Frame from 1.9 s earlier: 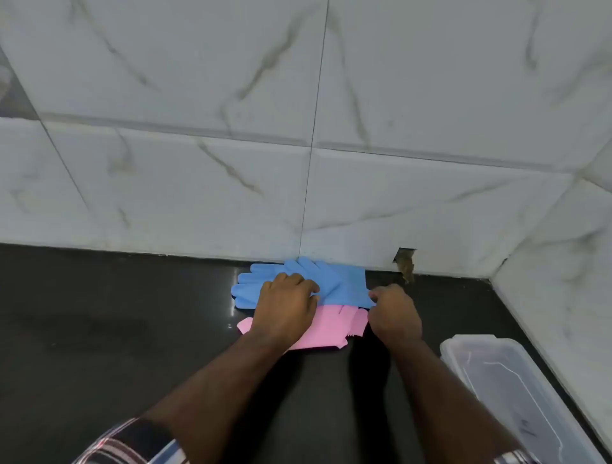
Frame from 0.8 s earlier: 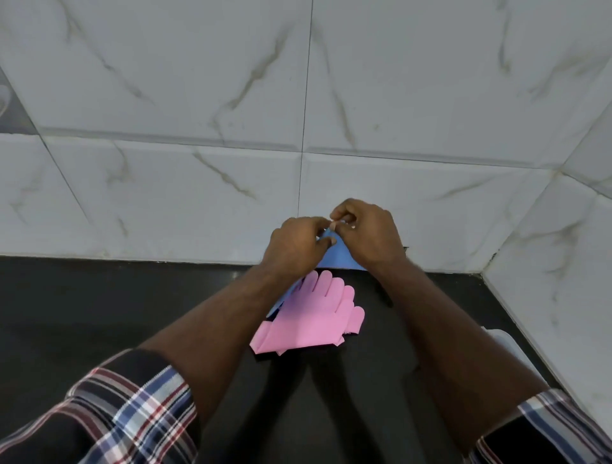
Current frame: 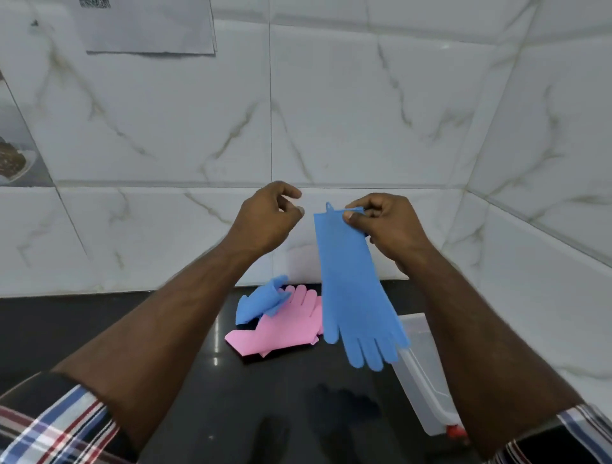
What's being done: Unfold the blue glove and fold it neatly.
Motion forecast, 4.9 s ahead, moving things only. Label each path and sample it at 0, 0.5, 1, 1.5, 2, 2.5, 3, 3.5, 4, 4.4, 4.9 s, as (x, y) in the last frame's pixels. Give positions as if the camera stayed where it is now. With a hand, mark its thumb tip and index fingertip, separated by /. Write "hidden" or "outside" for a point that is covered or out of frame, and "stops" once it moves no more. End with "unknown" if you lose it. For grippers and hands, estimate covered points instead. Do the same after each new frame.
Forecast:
blue silicone glove: (354, 287) (332, 299) (330, 338) (290, 431) (284, 423) outside outside outside outside stops
left hand: (298, 206)/(299, 200) (313, 253)/(328, 250) (273, 261)/(287, 257) (207, 444)/(173, 418) (228, 430)/(234, 421) outside outside outside/(248, 429) (249, 433)/(255, 404) (255, 337)/(256, 323) (254, 304)/(256, 301)
right hand: (346, 216)/(347, 214) (364, 230)/(355, 223) (348, 390)/(333, 381) (354, 378)/(358, 356) (334, 430)/(329, 428) outside outside outside/(319, 423) (317, 429)/(313, 411) (299, 344)/(298, 346) (284, 290)/(292, 298)

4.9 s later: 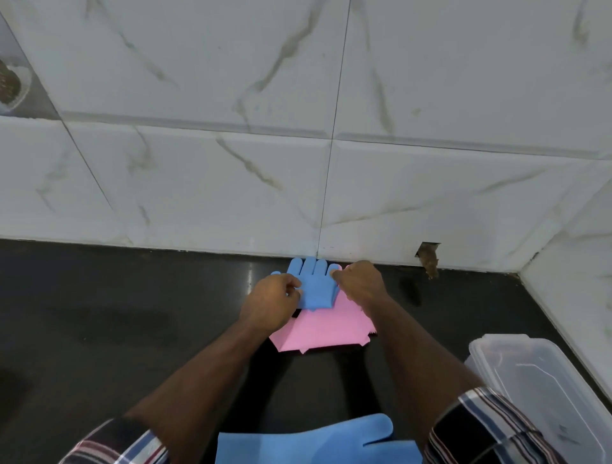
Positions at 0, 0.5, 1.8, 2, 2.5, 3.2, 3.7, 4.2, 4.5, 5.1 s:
blue silicone glove: (314, 285) (315, 272) (301, 398) (302, 399) outside outside outside outside outside outside
left hand: (295, 289)/(297, 283) (316, 250)/(304, 233) (282, 323)/(300, 294) (300, 341)/(315, 311) outside (370, 405)/(380, 408) (340, 451)/(326, 438) (287, 439)/(277, 456) (253, 454)/(245, 458) (223, 442)/(227, 450)
right hand: (333, 274)/(342, 286) (309, 230)/(307, 232) (409, 319)/(407, 290) (415, 321)/(393, 320) (410, 374)/(398, 330) (440, 432)/(423, 341) (436, 402)/(441, 409) (438, 422)/(435, 433) (403, 443)/(402, 425) (402, 430)/(404, 436)

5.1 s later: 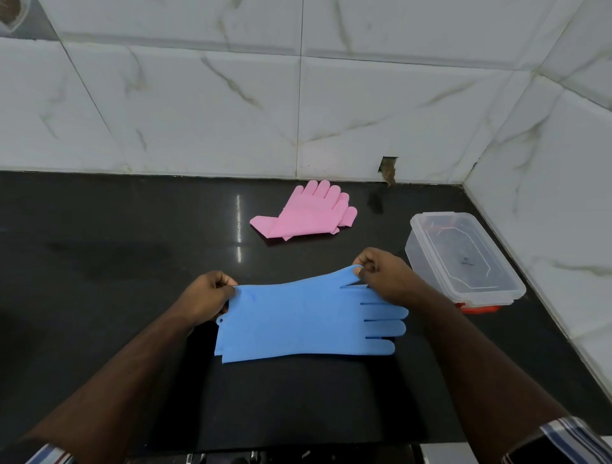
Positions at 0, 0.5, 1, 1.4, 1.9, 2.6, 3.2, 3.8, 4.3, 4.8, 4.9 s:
blue silicone glove: (308, 320) (305, 313) (303, 312) (299, 313) (318, 314) (311, 312) (311, 312) (314, 314) (304, 305) (288, 311) (287, 311)
left hand: (230, 290)/(233, 294) (230, 283)/(232, 286) (225, 285)/(228, 290) (247, 286)/(251, 278) (318, 328)/(312, 294) (308, 316)/(303, 282) (293, 316)/(289, 282) (231, 286)/(231, 292) (226, 290)/(226, 291) (218, 284)/(220, 289) (217, 283)/(217, 288)
right hand: (357, 268)/(358, 271) (354, 271)/(354, 263) (357, 264)/(350, 257) (353, 285)/(351, 266) (386, 283)/(386, 274) (331, 295)/(328, 276) (324, 305)/(329, 276) (272, 288)/(277, 261) (255, 318)/(257, 302) (302, 337)/(298, 328) (300, 339)/(296, 331)

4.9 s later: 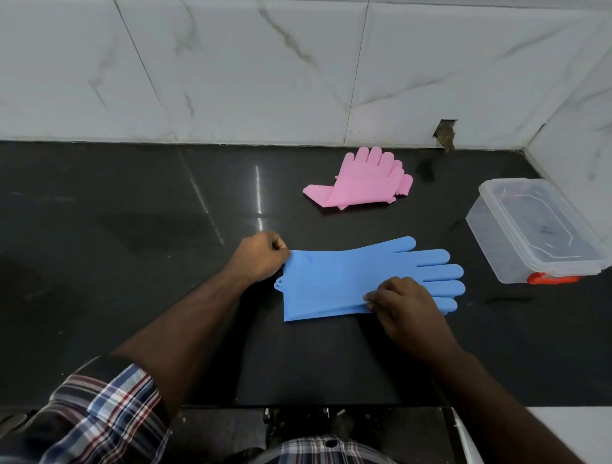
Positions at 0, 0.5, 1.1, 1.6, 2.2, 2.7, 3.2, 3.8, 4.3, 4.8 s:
blue silicone glove: (349, 310) (349, 310) (349, 310) (349, 310) hidden hidden (366, 307) (395, 299) (410, 269) (438, 273)
blue silicone glove: (360, 279) (360, 278) (357, 280) (360, 283) (355, 284) (355, 284) (358, 283) (408, 274) (435, 271) (458, 257)
left hand: (282, 251)/(283, 256) (282, 250)/(282, 256) (278, 253)/(281, 253) (282, 262)/(285, 255) (332, 287)/(328, 254) (315, 262)/(308, 242) (296, 247)/(291, 261) (334, 219)/(346, 225) (367, 226)/(381, 218) (414, 220)/(413, 226)
right hand: (371, 307)/(366, 299) (420, 311)/(410, 294) (432, 308)/(416, 277) (454, 320)/(418, 281) (365, 269)/(371, 244) (342, 256)/(344, 225) (359, 249)/(359, 229) (370, 237)/(366, 221) (373, 276)/(369, 249) (446, 292)/(442, 264)

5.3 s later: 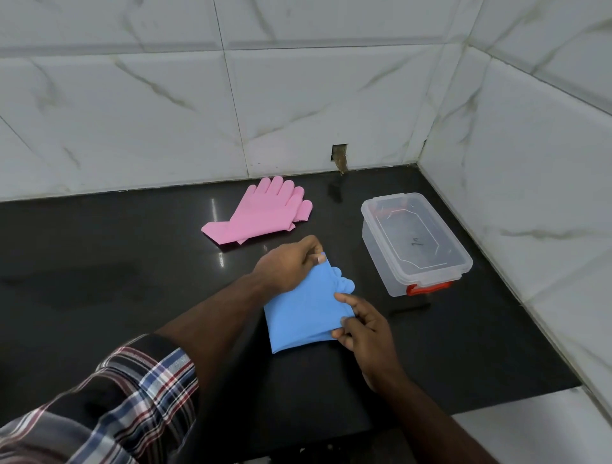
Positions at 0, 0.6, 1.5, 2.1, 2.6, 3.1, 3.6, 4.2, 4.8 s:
blue silicone glove: (304, 308) (305, 306) (292, 301) (287, 304) (301, 274) (307, 285) (237, 297) (201, 319) (211, 310)
blue silicone glove: (342, 283) (343, 285) hidden hidden (345, 293) (325, 324) hidden hidden hidden
left hand: (320, 255)/(315, 257) (286, 268)/(285, 274) (284, 303)/(278, 275) (276, 306)/(252, 276) (280, 295)/(275, 286) (288, 279)/(288, 261) (210, 296)/(223, 284) (187, 309)/(187, 305) (217, 317)/(211, 288)
right hand: (344, 321)/(334, 298) (342, 316)/(335, 303) (297, 300)/(301, 271) (296, 304)/(303, 275) (287, 305)/(301, 293) (302, 262)/(307, 265) (273, 277)/(271, 282) (233, 309)/(240, 282) (227, 315)/(232, 287)

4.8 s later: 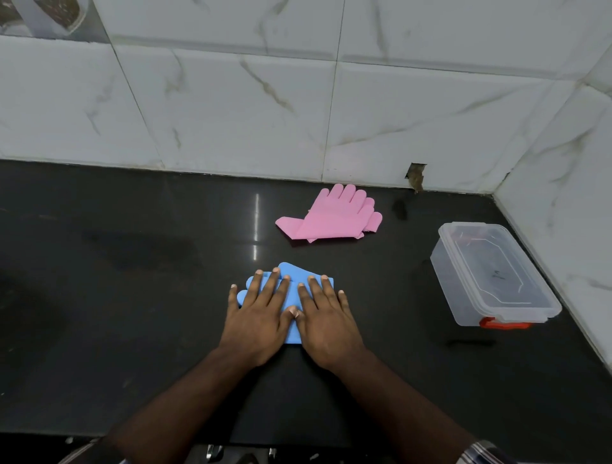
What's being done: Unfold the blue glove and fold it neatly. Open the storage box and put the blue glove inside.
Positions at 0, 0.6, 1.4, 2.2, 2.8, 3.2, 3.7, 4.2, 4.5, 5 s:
clear plastic storage box with red latches: (491, 278) (491, 278) (388, 286) stops
clear plastic box lid: (498, 270) (498, 270) (389, 278) (380, 280) (382, 276) (388, 263) (493, 214) (484, 279) (480, 290) (480, 290)
left hand: (290, 307)/(284, 278) (389, 277)/(382, 246) (371, 253)/(365, 246) (359, 248)/(357, 241) (360, 246)/(357, 242) (367, 216)/(364, 215) (482, 214)/(493, 204) (454, 265)/(470, 252) (432, 238)/(445, 224) (321, 242)/(332, 227)
right hand: (299, 308)/(303, 281) (432, 264)/(444, 236) (439, 246)/(443, 238) (418, 235)/(414, 238) (419, 227)/(412, 233) (436, 218)/(424, 222) (558, 192)/(538, 205) (515, 307)/(521, 285) (518, 280)/(526, 261) (397, 247)/(404, 225)

